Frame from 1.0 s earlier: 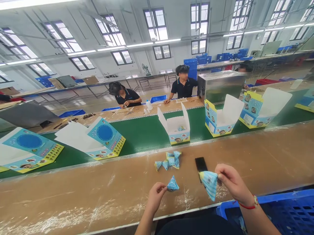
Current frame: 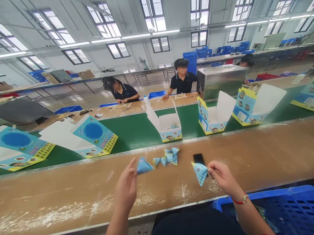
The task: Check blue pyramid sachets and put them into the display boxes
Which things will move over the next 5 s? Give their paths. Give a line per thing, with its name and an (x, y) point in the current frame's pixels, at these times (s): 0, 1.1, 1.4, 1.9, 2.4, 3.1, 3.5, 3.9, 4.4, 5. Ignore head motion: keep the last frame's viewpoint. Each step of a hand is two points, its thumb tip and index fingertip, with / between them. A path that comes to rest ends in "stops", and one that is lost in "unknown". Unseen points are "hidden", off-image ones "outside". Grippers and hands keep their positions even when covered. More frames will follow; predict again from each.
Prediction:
blue pyramid sachet: (200, 172) (227, 159) (214, 175) (221, 135) hidden hidden hidden hidden hidden hidden
blue pyramid sachet: (144, 166) (172, 163) (200, 164) hidden hidden hidden hidden hidden hidden hidden
blue pyramid sachet: (164, 161) (164, 161) (164, 161) (164, 161) (164, 161) (200, 161) (214, 176) (222, 183) (236, 175) (252, 159)
blue pyramid sachet: (175, 160) (175, 160) (175, 160) (175, 160) (175, 160) (195, 165) (207, 168) (215, 163) (237, 155) (245, 153)
left hand: (132, 175)/(133, 177) (169, 165)/(169, 167) (197, 168)/(196, 172) (195, 164)/(197, 162) (197, 159)/(196, 163) (201, 163)/(200, 160) (216, 178)/(212, 175) (219, 182)/(219, 182) (234, 173)/(230, 179) (255, 160)/(247, 164)
right hand: (209, 169)/(211, 176) (235, 158)/(234, 164) (219, 166)/(216, 170) (222, 133)/(224, 134) (218, 123)/(217, 123) (209, 157)/(206, 153) (221, 163)/(220, 163) (239, 155)/(239, 155) (302, 145)/(297, 150) (312, 140)/(312, 147)

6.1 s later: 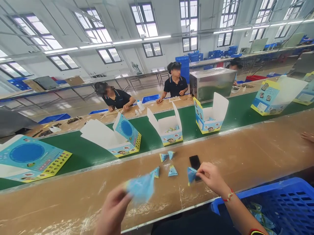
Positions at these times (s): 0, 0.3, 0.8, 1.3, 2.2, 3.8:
blue pyramid sachet: (141, 188) (153, 182) (165, 186) (196, 169) hidden hidden
blue pyramid sachet: (192, 174) (212, 180) (203, 164) (204, 169) hidden hidden
blue pyramid sachet: (156, 172) (156, 172) (156, 172) (156, 172) (180, 159) (211, 175)
blue pyramid sachet: (172, 171) (172, 171) (172, 171) (172, 171) (172, 171) (239, 141)
left hand: (135, 196)/(136, 194) (146, 182)/(145, 185) (166, 176)/(166, 179) (186, 163)/(188, 168) (181, 161)/(178, 154) (214, 175)/(210, 177)
right hand: (197, 175)/(200, 181) (207, 171)/(209, 176) (210, 166)/(212, 172) (201, 166)/(202, 171) (203, 148)/(200, 145) (242, 141)/(244, 144)

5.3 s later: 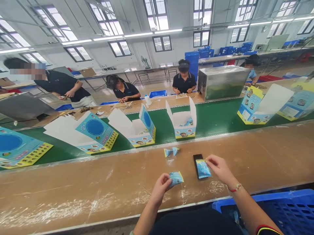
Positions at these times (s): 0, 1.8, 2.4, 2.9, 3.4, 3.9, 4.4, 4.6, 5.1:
blue pyramid sachet: (176, 178) (145, 166) (174, 151) (190, 145) (198, 142) (221, 142) (249, 151) (254, 146) (271, 149)
blue pyramid sachet: (203, 169) (276, 140) (299, 139) (305, 134) (283, 146) (291, 146) (299, 148) (299, 154) (296, 150)
left hand: (172, 179)/(170, 181) (161, 169)/(151, 178) (178, 160)/(172, 164) (195, 153)/(189, 156) (205, 147)/(202, 152) (222, 146)/(221, 146) (239, 149)/(240, 152) (248, 151)/(250, 154) (267, 152)/(262, 157)
right hand: (206, 161)/(206, 165) (257, 150)/(255, 148) (269, 143)/(266, 144) (277, 142)/(275, 143) (266, 151)/(266, 154) (270, 149)/(269, 154) (276, 152)/(275, 157) (276, 155)/(274, 159) (274, 152)/(272, 156)

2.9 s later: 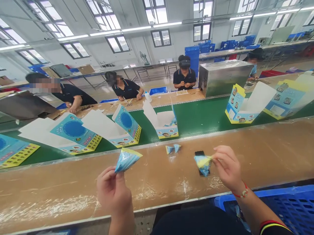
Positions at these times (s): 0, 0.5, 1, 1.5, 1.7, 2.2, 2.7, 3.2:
blue pyramid sachet: (127, 159) (135, 156) (171, 153) (201, 163) (209, 157) (225, 160) (236, 153) (245, 150)
blue pyramid sachet: (203, 164) (208, 171) (217, 170) (224, 175) (226, 180) (231, 172) (238, 164) (245, 158)
blue pyramid sachet: (169, 149) (169, 149) (169, 149) (169, 149) (169, 149) (169, 149) (179, 157) (189, 165)
blue pyramid sachet: (177, 148) (177, 148) (177, 148) (177, 148) (177, 148) (177, 148) (177, 148) (195, 172)
left hand: (122, 171)/(117, 175) (134, 164)/(132, 169) (170, 158)/(170, 158) (193, 160)/(195, 162) (205, 161)/(206, 165) (224, 163)/(220, 167) (201, 145)/(195, 135) (210, 169)/(211, 164)
right hand: (217, 158)/(214, 159) (217, 164)/(215, 167) (223, 161)/(222, 166) (229, 164)/(229, 169) (228, 168)/(227, 171) (232, 163)/(231, 167) (243, 155)/(241, 160) (251, 151)/(249, 157)

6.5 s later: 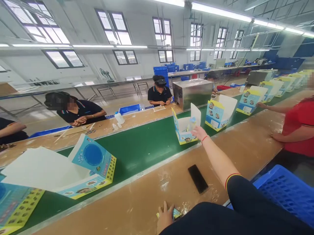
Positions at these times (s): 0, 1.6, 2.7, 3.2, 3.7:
blue pyramid sachet: (159, 214) (157, 229) hidden hidden hidden
blue pyramid sachet: (176, 213) (203, 230) (268, 234) (246, 198) (199, 175)
left hand: (178, 219)/(173, 205) (154, 222)/(154, 227) unknown
right hand: (194, 125)/(193, 126) (209, 218)/(210, 217) outside (270, 208)/(262, 211) (208, 176)/(209, 183)

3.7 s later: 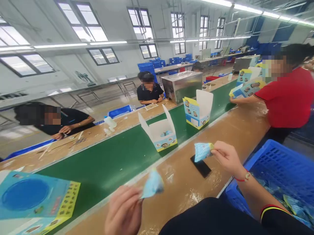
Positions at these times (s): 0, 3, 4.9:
right hand: (211, 150)/(212, 157) (252, 110)/(252, 112) outside

